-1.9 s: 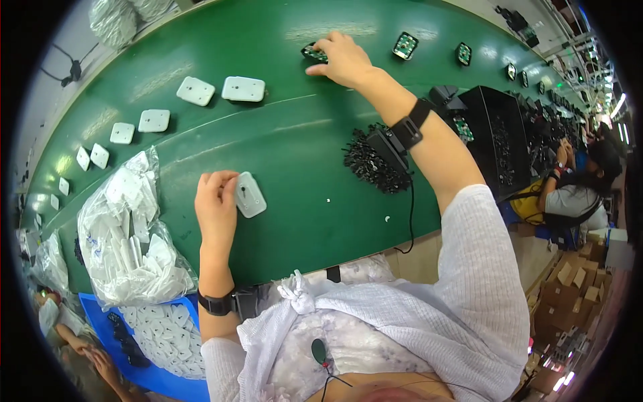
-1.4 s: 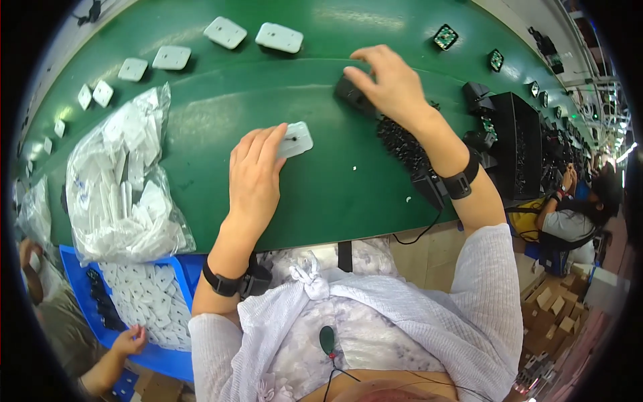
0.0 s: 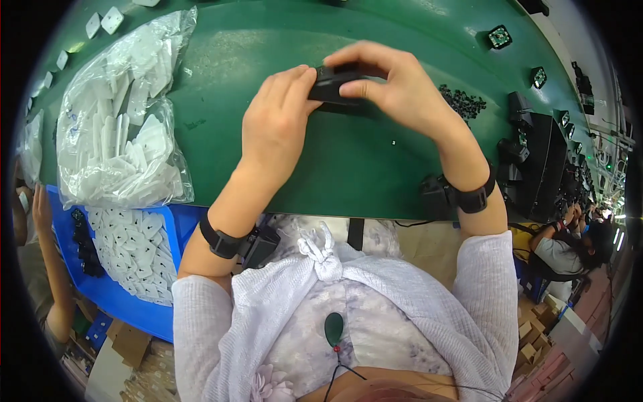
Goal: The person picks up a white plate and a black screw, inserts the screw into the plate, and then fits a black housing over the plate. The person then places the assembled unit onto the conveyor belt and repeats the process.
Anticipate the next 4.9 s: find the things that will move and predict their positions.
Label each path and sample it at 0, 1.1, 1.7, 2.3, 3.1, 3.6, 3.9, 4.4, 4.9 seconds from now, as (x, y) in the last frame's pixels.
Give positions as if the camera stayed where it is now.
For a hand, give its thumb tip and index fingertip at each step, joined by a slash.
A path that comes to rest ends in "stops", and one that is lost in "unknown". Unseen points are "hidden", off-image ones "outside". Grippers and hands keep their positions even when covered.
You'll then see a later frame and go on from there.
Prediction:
white plastic plate: hidden (422, 7) outside stops
black housing with circuit board: (335, 86) (410, 9) outside stops
white plastic plate: hidden hidden hidden hidden (203, 91) (196, 84) (196, 58) (335, 117) (358, 143)
small black screw: hidden hidden hidden hidden hidden hidden hidden (412, 126) (360, 140)
left hand: (305, 102)/(312, 72) (134, 117)/(130, 106) (125, 100)/(109, 88) (171, 123)/(157, 88) (201, 108)/(209, 69) (215, 84)/(212, 53) (236, 56)/(225, 40) (344, 116)/(349, 96) (357, 144)/(366, 138)
right hand: (348, 88)/(332, 63) (423, 1)/outside outside outside (491, 127)/(493, 109) (443, 147)/(456, 137) (448, 121)/(454, 122) (435, 131)/(432, 124) (374, 139)/(379, 133)

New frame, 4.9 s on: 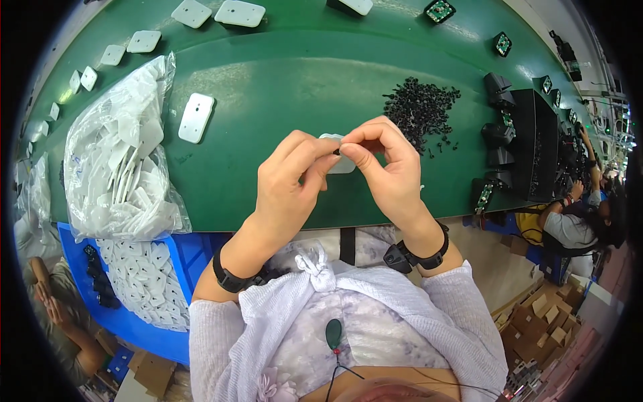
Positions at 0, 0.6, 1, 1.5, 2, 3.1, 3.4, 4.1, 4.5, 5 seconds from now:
white plastic plate: (337, 155) (332, 140) (330, 143) (313, 161) (254, 142) hidden hidden (311, 134) (315, 124) (315, 120)
black housing with circuit board: (483, 195) (483, 195) (483, 195) (483, 195) (475, 185) (296, 149) (296, 149) (293, 123) (298, 106) (297, 103)
small black screw: (337, 152) (325, 153) (330, 151) (307, 163) (253, 136) hidden hidden hidden hidden hidden
left hand: (330, 155)/(337, 147) (322, 159)/(325, 151) (323, 157)/(324, 155) (305, 157)/(313, 149) (240, 122)/(240, 103) (260, 162)/(281, 129) (267, 166)/(287, 134) (297, 145)/(295, 143) (297, 135)/(301, 133) (299, 131)/(299, 136)
right hand: (344, 147)/(349, 141) (334, 153)/(342, 149) (338, 156)/(362, 127) (339, 176)/(356, 155) (465, 190)/(483, 171) (315, 158)/(298, 131) (318, 158)/(296, 131) (314, 134)/(308, 101) (317, 120)/(315, 89) (315, 112)/(309, 89)

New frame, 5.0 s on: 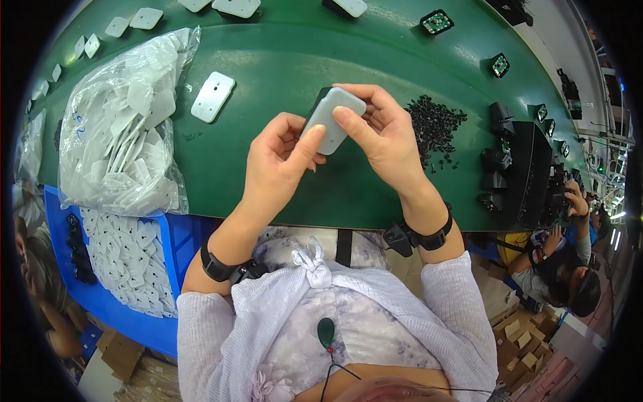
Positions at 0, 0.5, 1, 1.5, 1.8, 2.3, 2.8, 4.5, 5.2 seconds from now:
white plastic plate: (335, 121) (403, 28) (385, 19) (373, 12) stops
black housing with circuit board: (320, 100) (396, 15) (376, 27) (363, 22) stops
white plastic plate: (213, 96) (213, 96) (200, 93) (266, 114) (300, 132) (343, 152) (333, 132) (267, 128) (289, 129)
black housing with circuit board: (436, 22) (436, 22) (436, 22) (436, 22) (436, 22) (436, 22) (436, 22) (398, 17) (316, 119)
small black screw: hidden hidden hidden hidden hidden (337, 139) (326, 141) (265, 123) hidden
left hand: (320, 127)/(316, 133) (235, 107)/(212, 86) (197, 101)/(194, 91) (257, 118)/(252, 112) (294, 135)/(290, 122) (332, 144)/(340, 125) (323, 146)/(325, 143) (272, 137)/(257, 95) (267, 130)/(285, 95)
right hand: (340, 112)/(334, 89) (402, 20)/(403, 6) (380, 8)/outside (402, 110)/(404, 102) (405, 108)/(404, 103) (348, 137)/(351, 130) (337, 147)/(343, 142) (401, 19)/(412, 5) (335, 135)/(330, 102)

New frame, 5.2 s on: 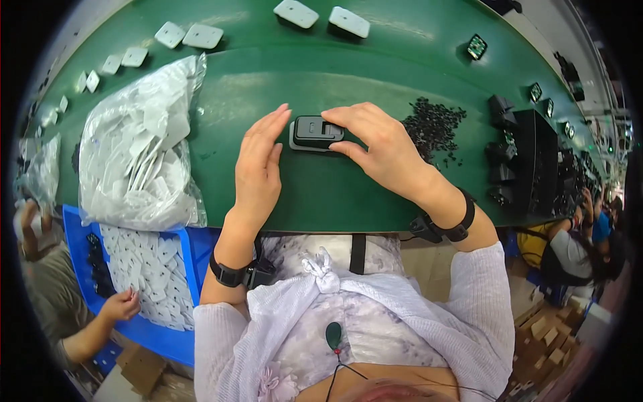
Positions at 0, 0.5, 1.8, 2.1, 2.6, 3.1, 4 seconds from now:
white plastic plate: (295, 144) hidden (407, 35) (403, 27) (408, 26) stops
black housing with circuit board: (318, 132) (305, 134) (396, 23) (394, 30) (399, 32) stops
white plastic plate: hidden hidden hidden hidden (196, 119) (325, 155) (339, 143)
small black screw: (373, 143) (373, 143) (373, 143) (373, 143) (370, 142) (367, 140) (333, 152)
left hand: (275, 146)/(288, 112) (287, 157)/(302, 127) (145, 145)/(139, 116) (142, 142)/(146, 109) (196, 128)/(200, 114) (317, 157)/(320, 150) (328, 160)/(332, 149)
right hand: (338, 145)/(329, 115) (332, 151)/(320, 123) (410, 26)/(407, 14) (399, 21)/(397, 15) (380, 141)/(379, 128) (375, 149)/(373, 137) (344, 157)/(350, 154)

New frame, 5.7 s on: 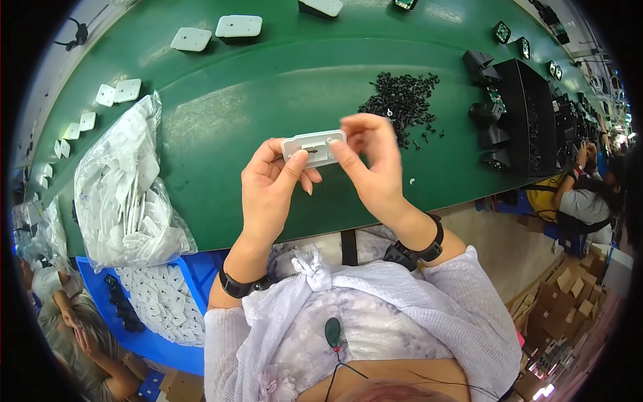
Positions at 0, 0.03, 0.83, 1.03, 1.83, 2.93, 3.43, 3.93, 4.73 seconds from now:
white plastic plate: (313, 149) (311, 148) (309, 144) (311, 145) (324, 158) (279, 144) hidden hidden (301, 81)
black housing with circuit board: (404, 3) (404, 3) (404, 3) (404, 3) (404, 3) (319, 89) (254, 160) (259, 154) (291, 55)
small black screw: (310, 150) (308, 149) (309, 150) (311, 153) (314, 159) (282, 141) hidden hidden hidden
left hand: (301, 152)/(301, 149) (300, 152)/(300, 149) (305, 156)/(301, 155) (307, 158)/(303, 157) (308, 167)/(310, 147) (269, 161)/(274, 124) (245, 171)/(258, 137) (260, 172)/(268, 136) (194, 156)/(182, 143)
right hand: (333, 149)/(344, 132) (339, 145)/(352, 127) (323, 155)/(326, 145) (323, 155)/(326, 146) (325, 164)/(335, 150) (338, 94)/(327, 69) (289, 153)/(268, 135) (295, 149)/(275, 134) (319, 68)/(311, 35)

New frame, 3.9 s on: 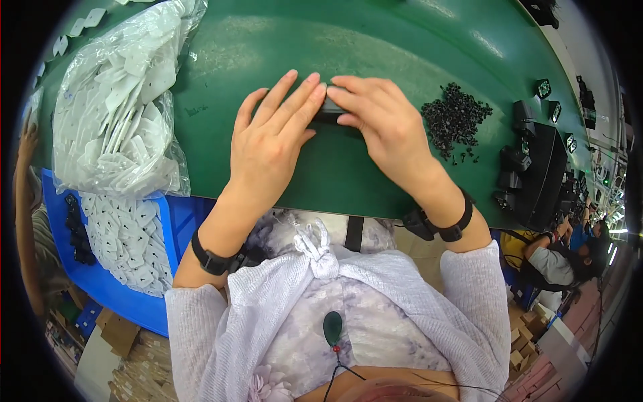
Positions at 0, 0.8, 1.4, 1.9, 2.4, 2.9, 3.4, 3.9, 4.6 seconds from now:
white plastic plate: hidden (414, 57) (459, 18) stops
black housing with circuit board: (330, 107) (415, 26) (448, 19) stops
white plastic plate: hidden hidden hidden (263, 83) (323, 113) (334, 122) (347, 114) (373, 88) (373, 84)
left hand: (296, 123)/(327, 89) (239, 75)/(229, 54) (112, 101)/(112, 87) (246, 89)/(247, 62) (309, 119)/(314, 91) (324, 122)/(330, 95) (337, 110)/(346, 91) (367, 97)/(379, 79) (371, 79)/(378, 67)
right hand: (348, 115)/(338, 91) (425, 52)/(429, 18) (457, 12)/(455, 5) (440, 87)/(445, 83) (439, 83)/(442, 78) (450, 86)/(451, 81) (457, 81)/(463, 79) (401, 85)/(403, 78) (381, 77)/(387, 69)

